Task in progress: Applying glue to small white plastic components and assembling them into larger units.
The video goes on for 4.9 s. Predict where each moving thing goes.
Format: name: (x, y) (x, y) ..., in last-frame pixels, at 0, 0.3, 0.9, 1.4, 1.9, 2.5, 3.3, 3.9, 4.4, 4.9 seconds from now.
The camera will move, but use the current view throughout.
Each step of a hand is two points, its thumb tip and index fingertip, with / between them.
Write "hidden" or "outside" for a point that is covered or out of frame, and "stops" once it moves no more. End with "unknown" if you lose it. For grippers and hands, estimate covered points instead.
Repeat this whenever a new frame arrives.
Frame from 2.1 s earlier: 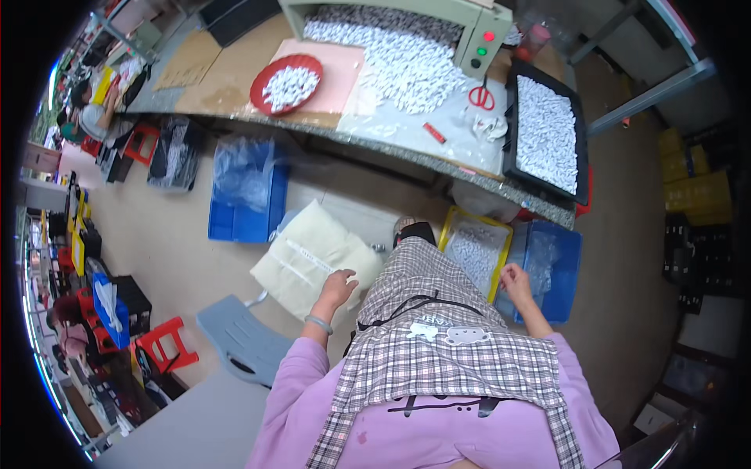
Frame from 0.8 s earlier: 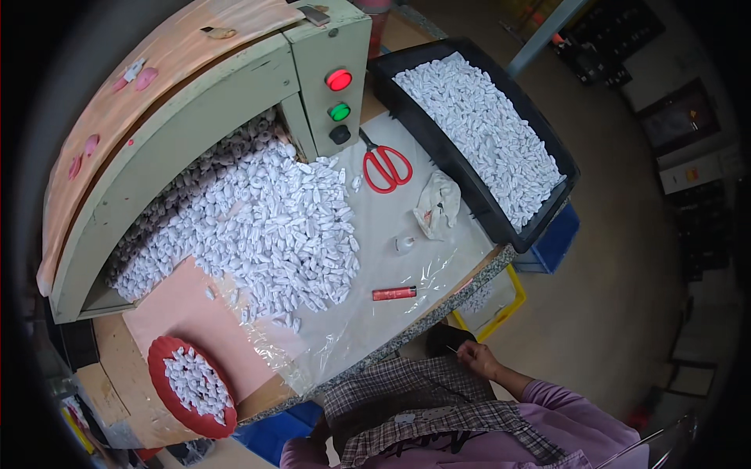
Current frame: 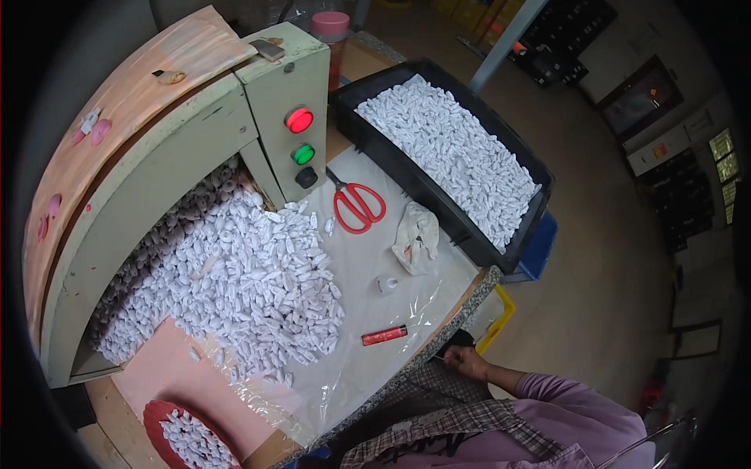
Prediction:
small translucent glue bottle: (386, 285) (386, 285) (386, 285) (386, 285) (386, 285) (388, 270) (373, 333) (382, 320) (387, 327) (392, 331)
thin small stick: (440, 358) (432, 354) (449, 372) (465, 294) hidden hidden hidden hidden hidden hidden
left hand: (334, 369)/(330, 353) (324, 363)/(321, 346) (324, 412)/(320, 395) (314, 423)/(310, 414) (305, 451)/(300, 440) (323, 466)/(329, 463) (182, 356)/(174, 342) (214, 297)/(209, 286) (235, 370)/(229, 362) (232, 317)/(227, 291)
right hand: (447, 360)/(448, 359) (441, 358)/(442, 357) (457, 378)/(457, 377) (470, 297)/(471, 292) (458, 259)/(459, 253) (381, 273)/(396, 255) (371, 326)/(361, 305) (379, 317)/(371, 295) (382, 323)/(375, 303) (386, 327)/(379, 307)

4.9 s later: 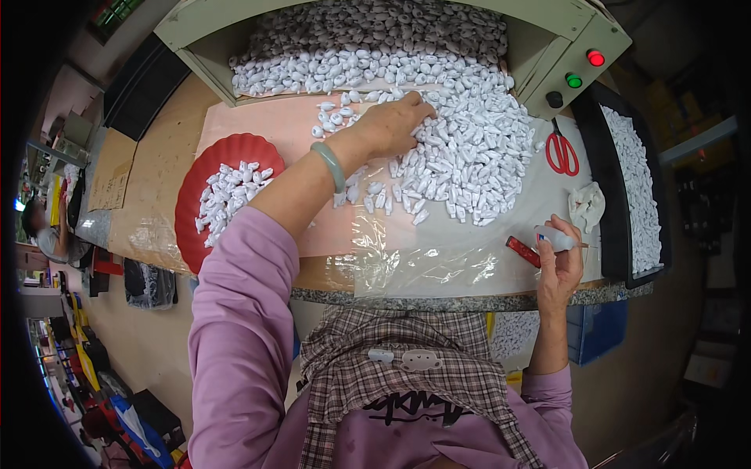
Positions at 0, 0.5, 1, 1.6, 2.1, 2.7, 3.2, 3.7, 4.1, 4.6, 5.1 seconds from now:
small translucent glue bottle: (557, 239) (556, 241) (554, 244) (511, 266) (445, 286) (446, 296) (440, 320) (425, 330) (426, 331) (419, 342) (414, 340)
rounded white plastic body piece: hidden hidden hidden (372, 254) (361, 270) (382, 287) (388, 295) (386, 300) (390, 301) (386, 301) (384, 295)
left hand: (411, 138)/(428, 117) (387, 159)/(392, 148) (413, 135)/(415, 125) (367, 255)/(379, 236) (349, 277)/(364, 250) (371, 291)/(387, 262) (375, 301)/(389, 276) (375, 307)/(391, 280) (378, 309)/(393, 284) (378, 308)/(390, 284) (376, 302)/(387, 277)

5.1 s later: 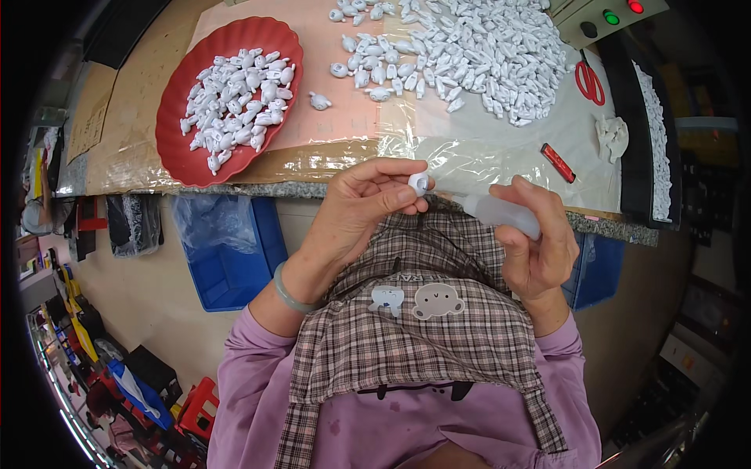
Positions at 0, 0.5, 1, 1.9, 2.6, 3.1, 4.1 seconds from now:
small translucent glue bottle: (503, 213) (528, 194) (523, 187) (507, 201) (519, 167) (473, 116) (475, 199)
rounded white plastic body piece: (419, 183) (421, 188) (421, 188) (422, 189) (407, 184) (399, 184) (411, 192)
small tapered white plastic piece: (455, 104) (455, 104) (455, 104) (455, 104) (455, 104) (452, 108) (424, 196)
left hand: (411, 190)/(421, 163) (406, 191)/(423, 165) (405, 189)/(424, 165) (406, 192)/(423, 168) (398, 192)/(412, 158) (389, 193)/(403, 165) (405, 203)/(413, 175)
right hand: (487, 231)/(518, 179) (538, 201)/(542, 155) (543, 186)/(534, 151) (509, 202)/(520, 161) (507, 171)/(516, 143) (472, 117)/(464, 101) (433, 199)/(434, 190)

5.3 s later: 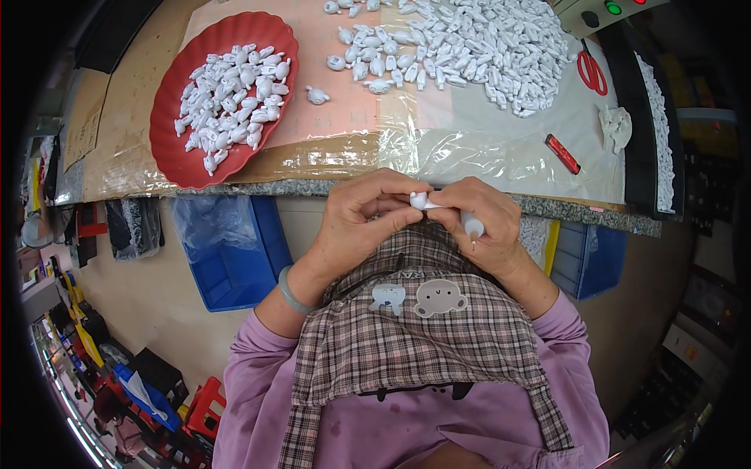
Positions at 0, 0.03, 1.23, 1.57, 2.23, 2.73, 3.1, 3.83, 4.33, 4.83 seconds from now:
small translucent glue bottle: (472, 224) (473, 223) (482, 206) (483, 210) (528, 183) (538, 196) (537, 200) (529, 202) (518, 208) (516, 205)
rounded white plastic body piece: (419, 200) (419, 201) (247, 68) hidden hidden hidden hidden hidden hidden hidden
small tapered white plastic piece: (434, 204) (435, 204) (259, 64) hidden hidden hidden hidden hidden hidden hidden
rounded white plastic body piece: (317, 95) (317, 95) (317, 95) (345, 114) (425, 173) (426, 177) (429, 178) (429, 185) (422, 179) (425, 178)
left hand: (416, 212)/(424, 188) (415, 212)/(424, 188) (286, 98)/(291, 70) (313, 101)/(327, 84) (405, 170)/(425, 148) (409, 177)/(427, 152) (413, 180)/(430, 157) (416, 188)/(427, 166) (414, 186)/(417, 160) (414, 183)/(425, 156)
right hand: (431, 208)/(439, 195) (430, 209)/(440, 195) (441, 200)/(450, 177) (444, 205)/(450, 185) (506, 193)/(515, 149) (516, 206)/(548, 166) (532, 212)/(556, 149) (514, 215)/(546, 159) (492, 220)/(532, 175) (492, 215)/(524, 170)

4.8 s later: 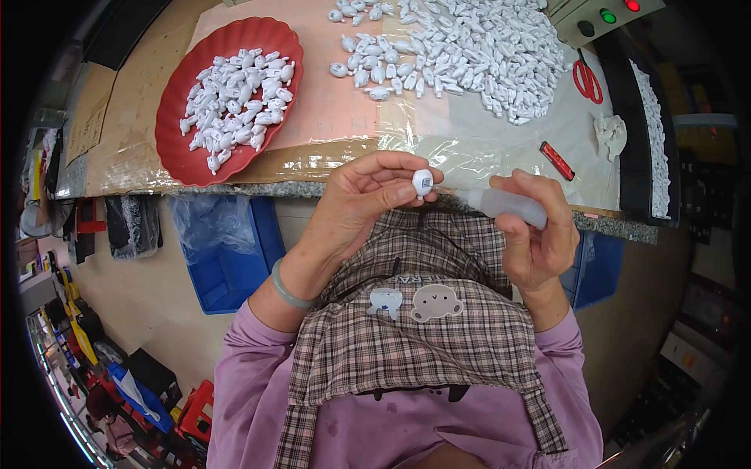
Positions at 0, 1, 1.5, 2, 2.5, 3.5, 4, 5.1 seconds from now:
small translucent glue bottle: (508, 206) (509, 211) (511, 208) (518, 158) (455, 92) (470, 190) (469, 206) (469, 209)
rounded white plastic body piece: (422, 182) (423, 184) (425, 188) (404, 174) (390, 172) (401, 184) (404, 188) (406, 187)
small tapered white plastic piece: hidden hidden hidden hidden (422, 87) (419, 181) (420, 190) (423, 193)
left hand: (411, 186)/(422, 161) (412, 187)/(427, 161) (413, 190)/(429, 167) (392, 176)/(405, 150) (380, 178)/(394, 149) (398, 196)/(404, 167) (403, 202)/(410, 170) (404, 199)/(407, 166)
right hand: (485, 216)/(516, 173) (502, 221)/(522, 176) (491, 218)/(522, 177) (497, 164)/(512, 139) (444, 95)/(441, 80) (430, 184)/(428, 173) (431, 193)/(430, 182) (434, 200)/(432, 188)

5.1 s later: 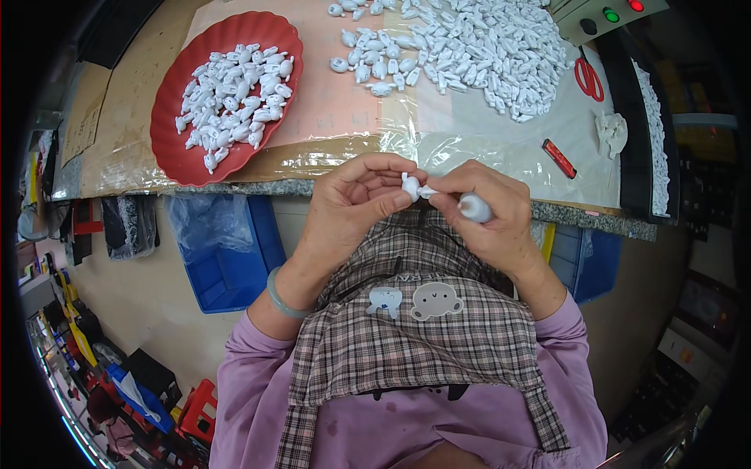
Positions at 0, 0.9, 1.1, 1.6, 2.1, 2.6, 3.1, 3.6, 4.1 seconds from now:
small translucent glue bottle: (474, 208) (479, 210) (483, 213) (488, 247) (484, 251) (476, 202) (494, 203) (493, 206) (499, 189)
rounded white plastic body piece: (411, 185) (420, 195) (421, 193) (425, 228) (426, 232) (413, 195) hidden hidden hidden
small tapered white plastic piece: (427, 191) (433, 198) (435, 198) (438, 232) (437, 236) (432, 195) hidden hidden hidden
rounded white plastic body piece: (338, 64) (338, 64) (338, 64) (338, 64) (338, 64) (338, 64) (338, 64) (378, 115) (424, 180)
left hand: (408, 198)/(411, 164) (416, 207)/(422, 172) (420, 208)/(427, 169) (427, 245)/(435, 212) (429, 247)/(436, 215) (409, 202)/(421, 191) (271, 97)/(265, 57) (337, 72)/(345, 56) (425, 190)/(437, 161)
right hand: (439, 198)/(437, 187) (437, 201)/(439, 189) (441, 203)/(444, 191) (439, 239)/(449, 226) (440, 241)/(447, 230) (438, 201)/(437, 176) (459, 197)/(460, 178) (455, 202)/(459, 186) (497, 194)/(497, 162)

